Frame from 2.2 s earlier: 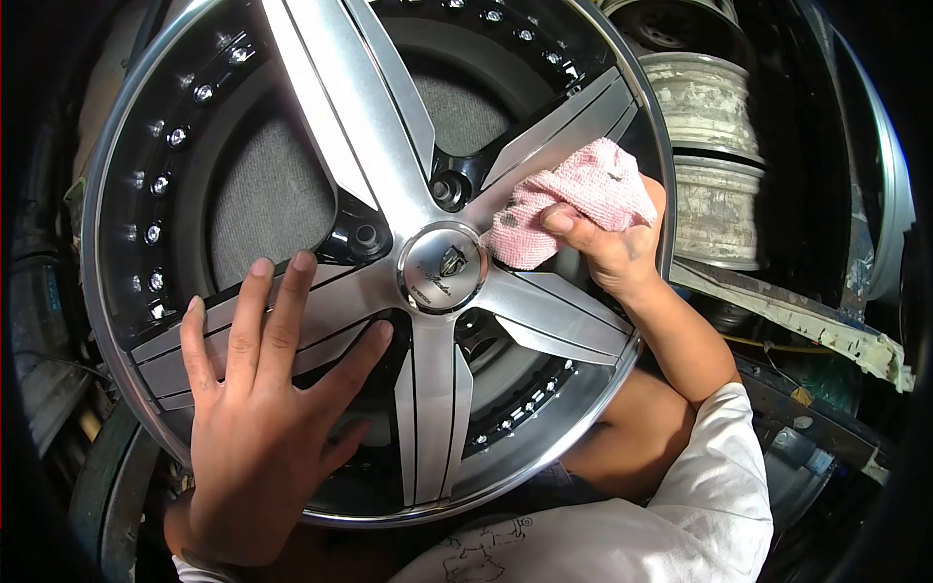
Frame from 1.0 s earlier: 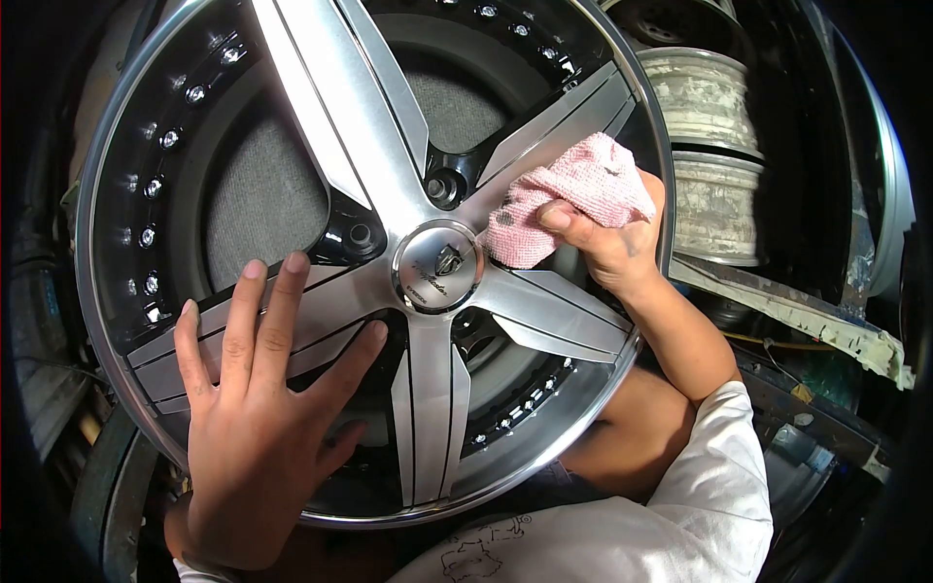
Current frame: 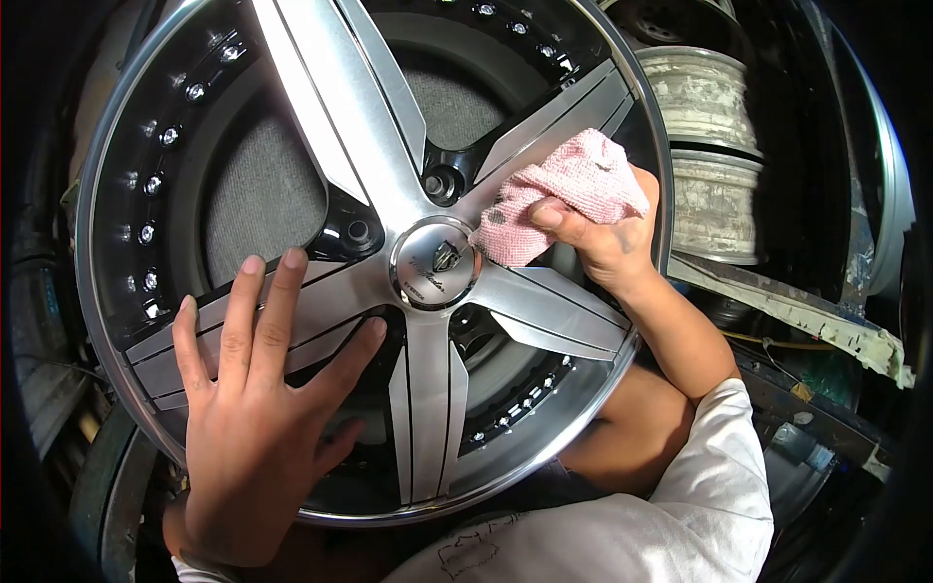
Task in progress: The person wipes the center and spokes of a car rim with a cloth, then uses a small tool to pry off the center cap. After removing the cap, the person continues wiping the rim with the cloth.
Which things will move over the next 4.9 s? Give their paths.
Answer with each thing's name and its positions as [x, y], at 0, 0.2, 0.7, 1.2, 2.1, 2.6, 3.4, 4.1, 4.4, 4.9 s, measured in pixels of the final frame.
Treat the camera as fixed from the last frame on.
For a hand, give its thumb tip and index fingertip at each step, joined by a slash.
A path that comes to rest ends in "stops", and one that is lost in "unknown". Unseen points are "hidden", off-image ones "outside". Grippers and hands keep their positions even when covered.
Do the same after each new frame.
right hand: [528, 216]/[535, 173] [531, 219]/[536, 176] [527, 218]/[533, 176] [535, 215]/[537, 173] [531, 215]/[534, 175] [535, 211]/[537, 177] [531, 216]/[535, 177] [529, 216]/[536, 174] [531, 217]/[537, 174] [548, 200]/[542, 171]

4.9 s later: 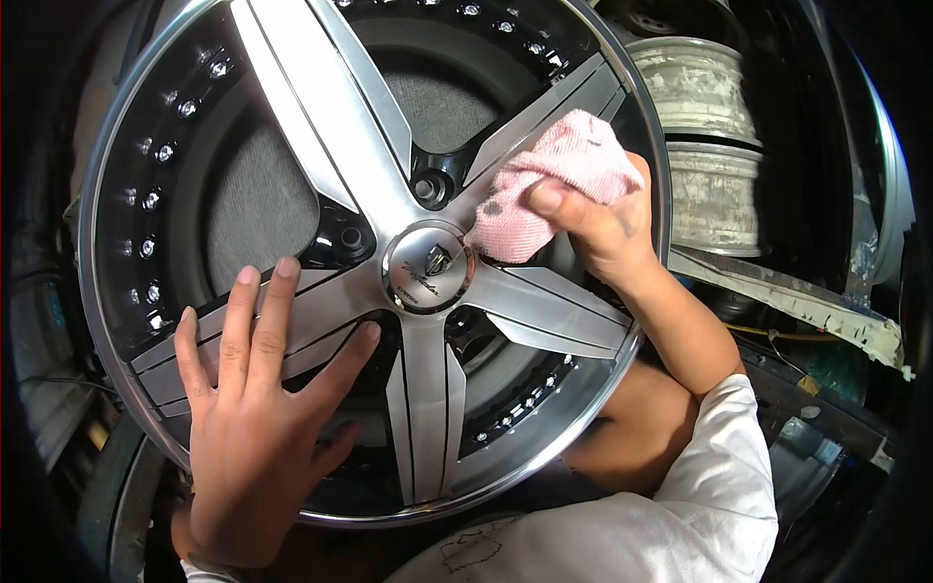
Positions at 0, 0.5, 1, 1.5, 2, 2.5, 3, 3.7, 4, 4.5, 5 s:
pink cloth: [555, 179] [624, 135] [640, 143] [614, 143] [610, 142] [618, 145] [636, 151] [548, 161] [547, 170] [527, 198] [524, 254]
left hand: [328, 440]/[360, 344] [339, 378]/[310, 240] [446, 293]/[324, 214] [463, 279]/[339, 215] [456, 279]/[339, 223] [456, 275]/[335, 224] [433, 578]/[445, 564] outside outside/[502, 568] outside/[518, 574] outside/[501, 580]
right hand: [533, 201]/[527, 172] [646, 109]/[600, 106] [656, 138]/[610, 135] [636, 147]/[582, 144] [632, 149]/[578, 140] [641, 150]/[586, 141] [644, 145]/[617, 154] [541, 164]/[522, 151] [532, 184]/[516, 159] [545, 167]/[519, 154] [530, 201]/[517, 187]

